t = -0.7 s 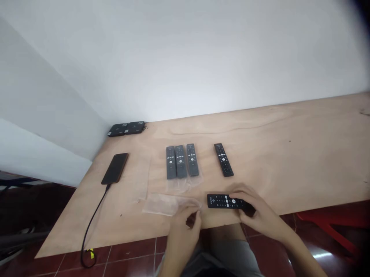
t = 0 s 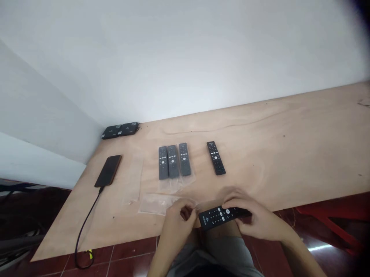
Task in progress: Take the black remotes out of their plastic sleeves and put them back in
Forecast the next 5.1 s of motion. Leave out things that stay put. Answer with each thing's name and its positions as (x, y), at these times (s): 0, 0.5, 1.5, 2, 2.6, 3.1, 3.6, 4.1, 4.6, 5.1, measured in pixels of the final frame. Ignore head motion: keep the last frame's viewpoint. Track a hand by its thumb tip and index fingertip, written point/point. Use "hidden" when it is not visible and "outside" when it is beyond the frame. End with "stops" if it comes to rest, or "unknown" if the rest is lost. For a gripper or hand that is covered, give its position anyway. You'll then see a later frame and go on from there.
black remote control: (224, 215) (220, 207) (213, 204) (206, 204) (206, 206) (208, 205) (208, 203) (207, 204) (207, 203) (209, 201)
clear plastic sleeve: (168, 205) (169, 204) (162, 208) (160, 208) (160, 208) (161, 207) (161, 207) (163, 203) (162, 206) (163, 199)
left hand: (194, 208)/(197, 210) (195, 207)/(199, 204) (190, 211)/(194, 204) (189, 213)/(188, 200) (186, 215)/(186, 199) (184, 211)/(188, 203) (185, 213)/(189, 202) (186, 217)/(188, 197) (190, 215)/(189, 197) (185, 212)/(187, 196)
right hand: (238, 221)/(222, 210) (234, 214)/(217, 203) (226, 212)/(209, 201) (220, 212)/(203, 198) (219, 214)/(204, 201) (220, 212)/(208, 198) (220, 209)/(208, 200) (220, 209)/(206, 195) (221, 209)/(207, 196) (221, 207)/(208, 193)

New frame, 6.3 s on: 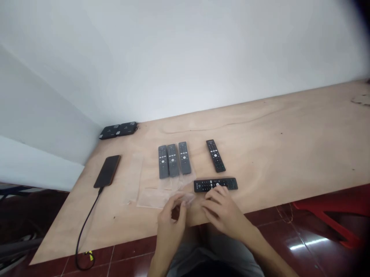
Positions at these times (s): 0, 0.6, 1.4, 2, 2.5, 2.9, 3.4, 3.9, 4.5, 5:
black remote control: (216, 185) (216, 185) (216, 185) (215, 183) (215, 202) (215, 202) (213, 198) (210, 201) (208, 200) (186, 206)
clear plastic sleeve: (165, 199) (166, 201) (166, 197) (166, 196) (165, 196) (165, 204) (166, 202) (165, 206) (167, 209) (164, 214)
left hand: (184, 202)/(184, 197) (184, 206)/(188, 201) (181, 205)/(187, 204) (181, 205)/(188, 204) (188, 205)/(190, 210) (189, 207)/(194, 203) (189, 209)/(197, 202) (193, 209)/(194, 196) (188, 214)/(190, 195) (190, 210)/(194, 194)
right hand: (207, 207)/(200, 206) (199, 212)/(190, 207) (198, 215)/(190, 210) (213, 194)/(207, 183) (217, 207)/(209, 194) (216, 208)/(208, 197) (214, 204)/(206, 192) (211, 208)/(204, 195) (225, 191)/(220, 181) (211, 194)/(206, 186)

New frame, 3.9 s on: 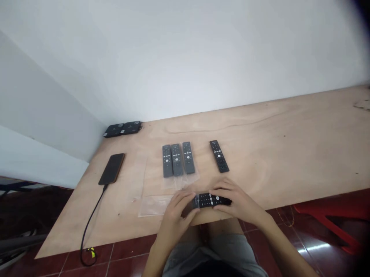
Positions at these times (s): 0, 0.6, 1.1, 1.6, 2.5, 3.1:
black remote control: (214, 200) (211, 200) (190, 204) (171, 210) (204, 199) (226, 199)
clear plastic sleeve: (169, 205) (171, 207) (168, 213) (172, 210) (204, 199) (226, 199)
left hand: (196, 208)/(197, 195) (191, 213)/(193, 195) (193, 209)/(197, 193) (196, 204)/(200, 184) (197, 209)/(200, 202) (212, 201)/(220, 198)
right hand: (214, 208)/(207, 195) (229, 191)/(223, 181) (214, 194)/(210, 186) (202, 199)/(200, 187) (233, 195)/(226, 195) (254, 214)/(247, 212)

